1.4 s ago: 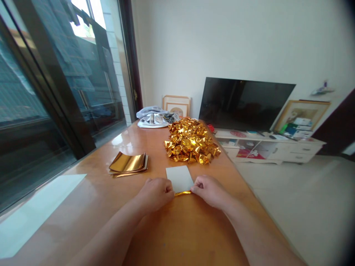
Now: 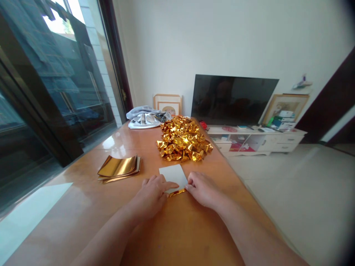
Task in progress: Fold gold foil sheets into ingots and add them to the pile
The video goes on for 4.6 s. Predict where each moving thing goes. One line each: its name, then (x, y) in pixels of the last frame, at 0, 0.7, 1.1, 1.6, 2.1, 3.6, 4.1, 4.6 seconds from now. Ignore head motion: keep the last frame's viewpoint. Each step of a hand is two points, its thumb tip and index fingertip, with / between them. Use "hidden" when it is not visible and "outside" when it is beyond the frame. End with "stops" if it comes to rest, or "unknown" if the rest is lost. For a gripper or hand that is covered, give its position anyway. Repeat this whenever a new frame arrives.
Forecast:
left hand: (165, 193)/(178, 187) (167, 195)/(183, 193) (167, 195)/(181, 194) (166, 195)/(182, 193) (165, 193)/(174, 195) (160, 196)/(167, 198) (161, 194)/(165, 196) (164, 190)/(161, 198)
right hand: (188, 186)/(191, 186) (188, 181)/(191, 177) (187, 186)/(190, 169) (191, 185)/(188, 184) (185, 191)/(184, 190) (175, 194)/(180, 190) (168, 198)/(179, 189) (178, 183)/(181, 184)

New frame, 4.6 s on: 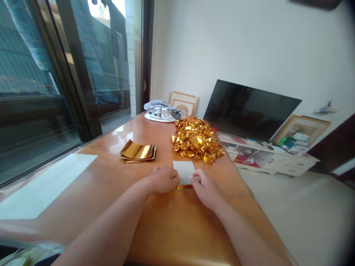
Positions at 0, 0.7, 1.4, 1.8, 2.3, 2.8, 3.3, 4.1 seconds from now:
white-backed gold foil sheet: (185, 174) (186, 173) (187, 172) (187, 172) (189, 171) (191, 165) (183, 161) (188, 168)
left hand: (178, 180)/(174, 186) (179, 184)/(175, 184) (178, 183)/(174, 183) (178, 183)/(175, 184) (181, 181)/(178, 183) (189, 170)/(185, 173) (182, 165)/(179, 167) (186, 182)/(188, 184)
right hand: (192, 176)/(193, 179) (195, 182)/(207, 181) (201, 182)/(206, 182) (201, 183)/(200, 182) (201, 185)/(201, 185) (197, 178)/(198, 178) (201, 171)/(201, 174) (198, 183)/(196, 185)

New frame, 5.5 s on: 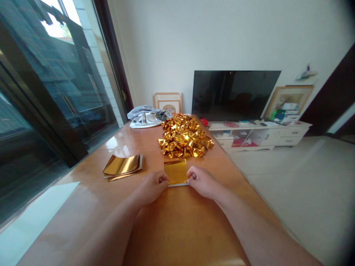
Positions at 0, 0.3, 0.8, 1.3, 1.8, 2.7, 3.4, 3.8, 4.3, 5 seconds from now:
left hand: (168, 182)/(168, 184) (167, 183)/(168, 184) (167, 183)/(170, 181) (178, 190)/(182, 192) (186, 198)/(184, 195) (188, 204)/(188, 187) (190, 206)/(188, 190) (184, 207)/(180, 194) (168, 203)/(168, 195) (160, 188)/(157, 195)
right hand: (190, 182)/(189, 179) (190, 181)/(190, 178) (191, 182)/(189, 178) (190, 182)/(189, 178) (193, 179)/(191, 178) (194, 198)/(186, 183) (191, 191)/(184, 187) (193, 195)/(187, 192) stops

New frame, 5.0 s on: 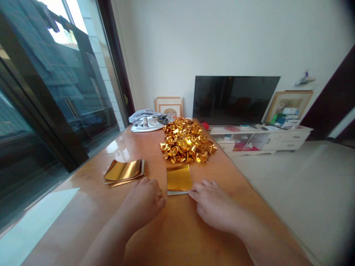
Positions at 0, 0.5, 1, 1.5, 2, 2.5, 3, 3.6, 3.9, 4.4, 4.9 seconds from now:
white-backed gold foil sheet: (179, 180) (180, 179) (179, 179) (179, 179) (180, 176) (184, 192) (186, 209) (186, 215) (187, 207) (184, 204) (184, 206)
right hand: (200, 204)/(191, 200) (200, 202)/(191, 201) (198, 190)/(195, 189) (194, 186)/(196, 191) (196, 173)/(191, 169) (201, 166)/(202, 156) (189, 193)/(181, 191) (193, 203)/(188, 205) (194, 202)/(189, 203) (196, 194)/(192, 193) (196, 194)/(192, 193)

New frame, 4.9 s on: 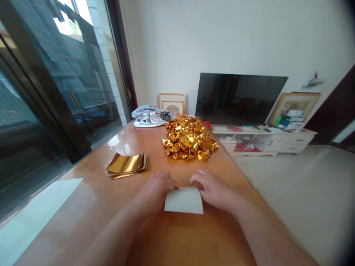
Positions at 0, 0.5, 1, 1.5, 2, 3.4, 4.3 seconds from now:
white-backed gold foil sheet: (184, 200) (184, 180) (182, 189) (184, 191) (187, 198) (185, 174) (185, 173)
left hand: (169, 192)/(178, 191) (173, 184)/(176, 184) (171, 189)/(173, 186) (170, 185)/(177, 185) (170, 187)/(179, 190) (175, 181)/(167, 187) (176, 181)/(169, 187)
right hand: (196, 190)/(193, 189) (194, 180)/(192, 183) (191, 188)/(189, 180) (194, 183)/(191, 183) (197, 189)/(192, 190) (193, 181)/(200, 186) (194, 181)/(200, 185)

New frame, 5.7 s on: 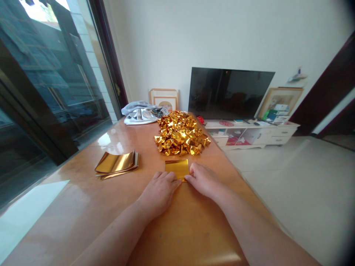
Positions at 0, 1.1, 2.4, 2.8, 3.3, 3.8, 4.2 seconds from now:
left hand: (178, 187)/(184, 186) (174, 188)/(182, 187) (160, 181)/(167, 184) (160, 180)/(167, 183) (159, 180)/(167, 183) (164, 181)/(166, 183) (165, 183)/(166, 182)
right hand: (186, 177)/(193, 175) (187, 182)/(184, 185) (184, 191)/(178, 192) (180, 192)/(171, 188) (177, 191)/(165, 187) (188, 185)/(181, 189) (198, 179)/(195, 185)

